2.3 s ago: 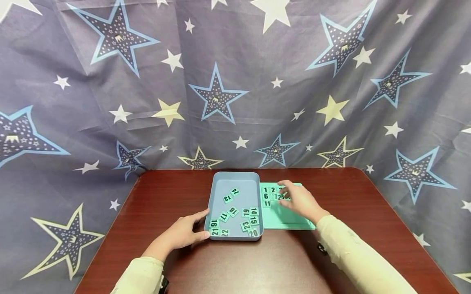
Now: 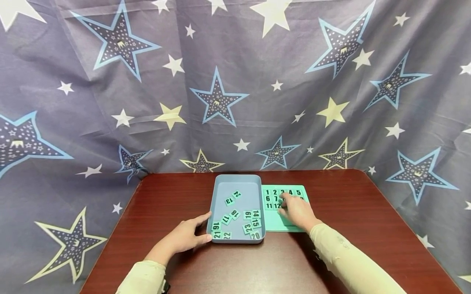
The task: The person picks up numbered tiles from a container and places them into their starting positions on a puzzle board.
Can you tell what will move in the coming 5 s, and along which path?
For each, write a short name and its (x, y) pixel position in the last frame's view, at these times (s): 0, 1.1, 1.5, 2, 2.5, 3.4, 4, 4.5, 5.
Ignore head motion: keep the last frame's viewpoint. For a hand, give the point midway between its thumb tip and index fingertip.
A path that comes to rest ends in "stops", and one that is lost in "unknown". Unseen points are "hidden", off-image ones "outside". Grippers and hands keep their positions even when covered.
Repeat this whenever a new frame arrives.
green number tile 13: (229, 201) (235, 204) (245, 204) (246, 204) (245, 203) (255, 195) (289, 206) (285, 206) (285, 205)
right hand: (274, 202) (228, 205) (239, 198) (240, 202) (237, 202) (251, 192) (283, 201) (280, 203) (280, 203)

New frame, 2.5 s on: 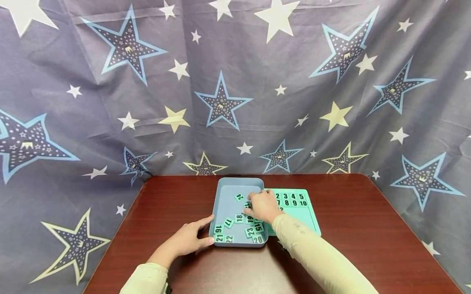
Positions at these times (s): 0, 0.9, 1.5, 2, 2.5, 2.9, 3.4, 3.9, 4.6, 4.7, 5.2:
green number tile 13: (248, 206) (258, 198) (292, 210) stops
green number tile 14: (258, 217) (258, 217) (258, 217) (258, 217) (258, 217) (258, 217) (258, 217) (258, 217) (249, 208) (247, 206) (252, 207)
right hand: (240, 204) (254, 195) (286, 205) (283, 207) (282, 207) (283, 207) (284, 207) (257, 206) (243, 204) (242, 199) (245, 205)

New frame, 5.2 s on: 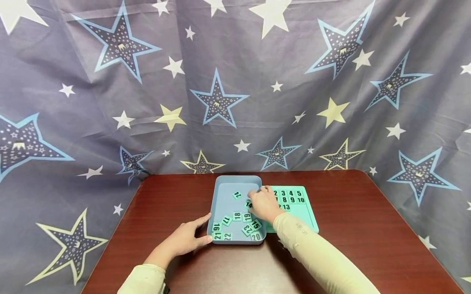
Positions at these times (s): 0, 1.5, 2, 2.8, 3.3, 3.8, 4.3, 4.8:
green number tile 14: (249, 205) (296, 206) stops
green number tile 15: (255, 225) (255, 225) (255, 225) (255, 225) (255, 225) (255, 225) (252, 220) (249, 217)
right hand: (243, 203) (289, 202) (290, 203) (290, 205) (289, 203) (248, 220) (244, 216) (243, 214)

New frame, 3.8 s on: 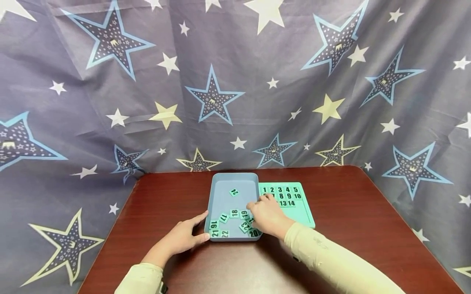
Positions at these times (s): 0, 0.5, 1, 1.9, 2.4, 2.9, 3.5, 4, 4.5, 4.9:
green number tile 15: (252, 222) (249, 217) (246, 214) (305, 201) (301, 204) stops
right hand: (245, 217) (241, 214) (240, 212) (300, 197) (296, 200) (297, 200) (297, 201) (292, 197) (248, 203) (213, 223)

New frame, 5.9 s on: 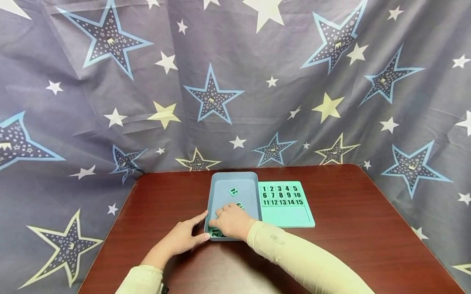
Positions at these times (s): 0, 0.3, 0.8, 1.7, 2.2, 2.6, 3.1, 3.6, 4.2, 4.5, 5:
green number tile 16: (213, 224) (219, 219) (225, 211) (230, 214) (272, 201) (269, 210) stops
right hand: (209, 225) (217, 223) (226, 214) (224, 211) (264, 197) (262, 205) (262, 205) (262, 205) (262, 205) (262, 207) (253, 193)

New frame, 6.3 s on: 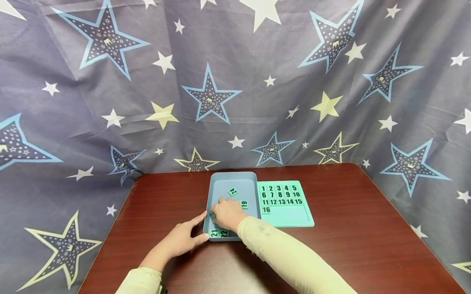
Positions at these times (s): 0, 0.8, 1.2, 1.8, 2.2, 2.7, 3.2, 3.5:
green number tile 17: (213, 214) (226, 211) (281, 199) (276, 210) stops
right hand: (208, 214) (221, 205) (273, 194) (270, 205) stops

